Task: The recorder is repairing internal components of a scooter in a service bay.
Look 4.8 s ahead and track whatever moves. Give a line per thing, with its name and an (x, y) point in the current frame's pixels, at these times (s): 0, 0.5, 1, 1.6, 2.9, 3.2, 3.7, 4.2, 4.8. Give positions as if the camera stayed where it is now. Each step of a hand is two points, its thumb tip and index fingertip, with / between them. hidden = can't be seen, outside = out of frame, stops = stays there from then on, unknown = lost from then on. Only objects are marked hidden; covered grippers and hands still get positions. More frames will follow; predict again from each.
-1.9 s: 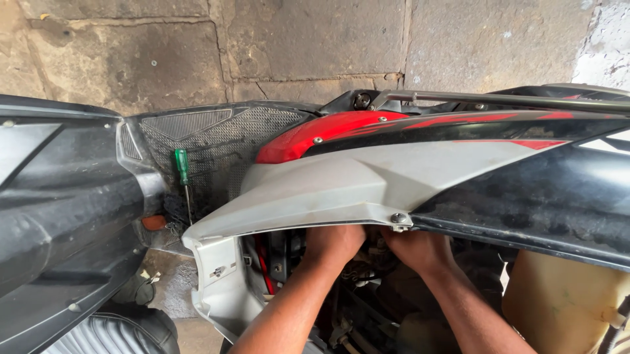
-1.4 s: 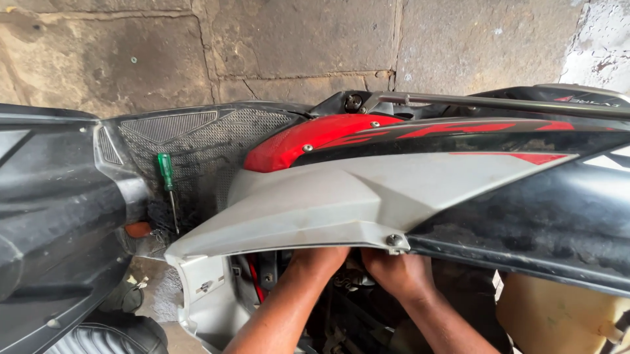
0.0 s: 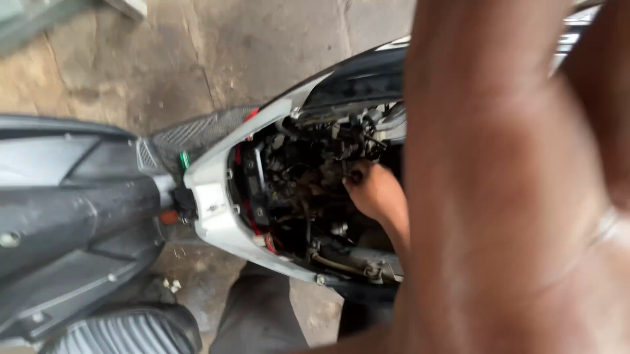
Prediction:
black wiring harness with connectors: hidden (369, 176) (368, 178) (347, 203) (304, 236) (301, 227) (301, 221) (305, 218) (314, 203)

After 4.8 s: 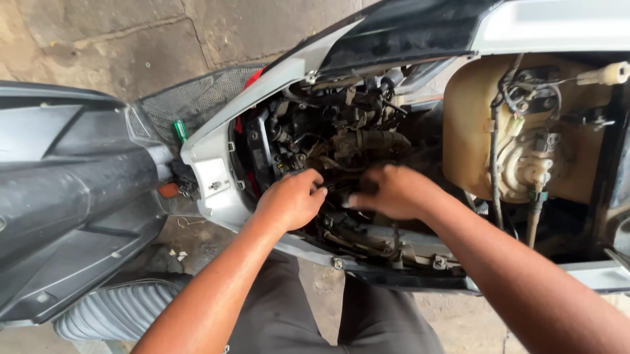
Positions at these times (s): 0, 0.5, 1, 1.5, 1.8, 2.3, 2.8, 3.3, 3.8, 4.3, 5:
black wiring harness with connectors: (317, 183) (338, 176) (336, 142) (334, 130) (338, 132) (346, 127) (355, 123) (348, 125) (346, 125) (345, 123) (321, 137)
left hand: (324, 193)/(317, 186) (304, 119)/(284, 95) (333, 163)/(326, 170) (344, 114)/(349, 104) (336, 129)/(334, 119) (340, 129)/(342, 136) (351, 123)/(342, 124) (345, 129)/(337, 127) (342, 128)/(335, 128) (340, 126)/(337, 127) (331, 132)/(323, 140)
right hand: (354, 219)/(368, 187) (356, 185)/(366, 168) (357, 136)/(362, 127) (329, 153)/(326, 143) (323, 178)/(328, 146) (353, 128)/(351, 118) (355, 134)/(354, 121) (353, 129)/(354, 126) (352, 126)/(354, 124) (352, 125)/(357, 129) (362, 110)/(358, 117)

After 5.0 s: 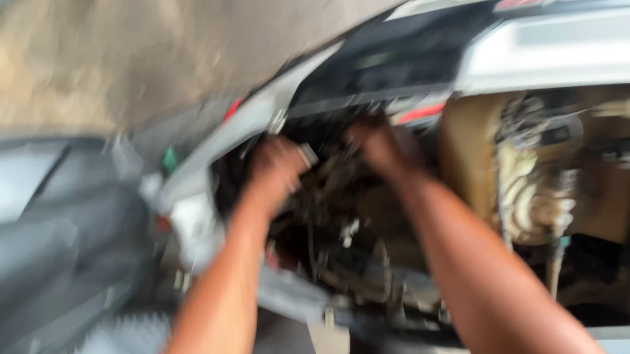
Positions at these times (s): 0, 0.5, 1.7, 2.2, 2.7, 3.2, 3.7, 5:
black wiring harness with connectors: (307, 157) (304, 189) (292, 202) (307, 186) (313, 179) (295, 181) (268, 175) (271, 175)
left hand: (317, 152)/(310, 160) (293, 161)/(288, 141) (281, 199)/(281, 182) (291, 184)/(300, 176) (294, 182)/(303, 157) (273, 172)/(282, 155) (249, 155)/(249, 142) (246, 153)/(243, 148)
right hand: (354, 122)/(351, 129) (403, 102)/(397, 107) (339, 217)/(349, 200) (335, 193)/(352, 185) (377, 180)/(382, 171) (362, 171)/(360, 177) (357, 173)/(366, 181) (293, 165)/(304, 152)

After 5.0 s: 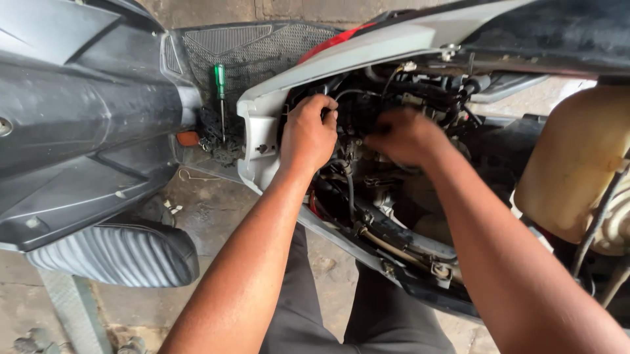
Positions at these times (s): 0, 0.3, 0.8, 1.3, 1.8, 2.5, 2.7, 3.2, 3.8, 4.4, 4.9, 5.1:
black wiring harness with connectors: (346, 143) (356, 139) (356, 150) (363, 144) (353, 139) (382, 149) (390, 173) (383, 148) (397, 162) (405, 166) (414, 180) (415, 171)
left hand: (335, 111)/(333, 106) (336, 122)/(343, 111) (342, 129)/(345, 130) (350, 140)/(353, 130) (347, 140)/(356, 121) (380, 156)/(376, 148) (378, 196)/(366, 190) (385, 139)/(387, 118) (371, 147)/(371, 147) (388, 163)/(391, 157) (399, 181)/(408, 166) (395, 178)/(405, 162)
right hand: (370, 138)/(380, 129) (364, 153)/(367, 136) (343, 201)/(359, 150) (367, 156)/(373, 138) (365, 139)/(370, 135) (387, 138)/(380, 136) (411, 117)/(406, 118) (418, 140)/(419, 138) (409, 186)/(421, 177) (459, 205)/(480, 180) (566, 287)/(580, 292) (556, 285)/(564, 286)

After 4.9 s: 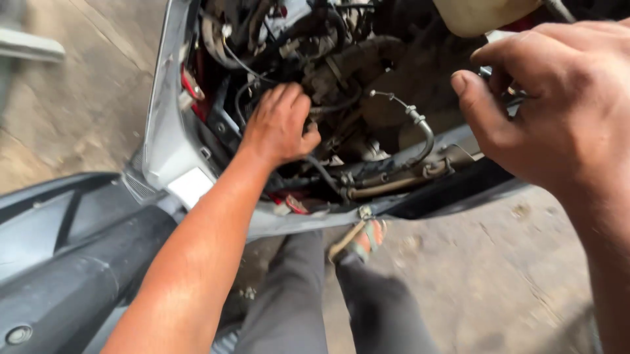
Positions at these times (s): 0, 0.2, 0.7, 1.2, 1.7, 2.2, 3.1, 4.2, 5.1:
black wiring harness with connectors: (323, 110) (320, 102) (311, 110) (313, 115) (287, 107) (302, 112) (298, 113) (310, 123) (310, 126)
left hand: (312, 122)/(302, 105) (311, 124)/(300, 104) (303, 123)/(292, 112) (301, 126)/(291, 120) (293, 128)/(290, 119) (292, 129)/(294, 123) (296, 129)/(295, 115) (294, 128)/(298, 126) (298, 125)/(300, 127)
right hand: (473, 71)/(490, 60) (471, 78)/(487, 70) (464, 65)/(482, 59) (446, 70)/(460, 61) (285, 108)/(291, 122) (306, 112)/(307, 123) (307, 105)/(319, 120) (319, 121)/(316, 128) (316, 117)/(318, 122)

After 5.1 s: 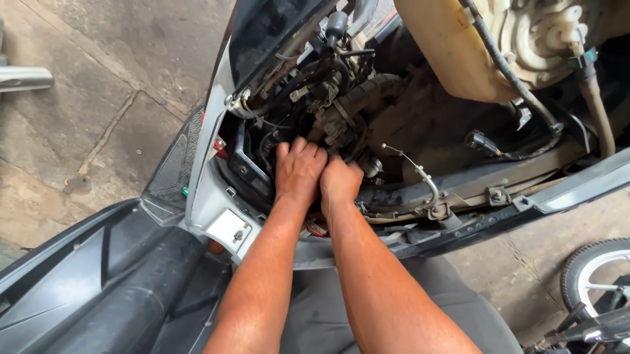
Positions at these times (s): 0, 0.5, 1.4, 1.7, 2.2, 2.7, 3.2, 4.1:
black wiring harness with connectors: (328, 157) (330, 155) (382, 126) (383, 127) (372, 148) (381, 145) (378, 170) (373, 165)
left hand: (317, 158)/(319, 159) (318, 158)/(321, 157) (400, 142)/(398, 115) (380, 116)/(374, 106) (332, 61)/(332, 39) (333, 66)/(335, 49) (364, 170)/(345, 150) (355, 155)/(353, 154)
right hand: (335, 151)/(334, 151) (332, 150)/(331, 158) (386, 106)/(387, 113) (377, 111)/(383, 114) (378, 97)/(366, 103) (395, 100)/(416, 85) (388, 134)/(394, 129) (378, 132)/(351, 126)

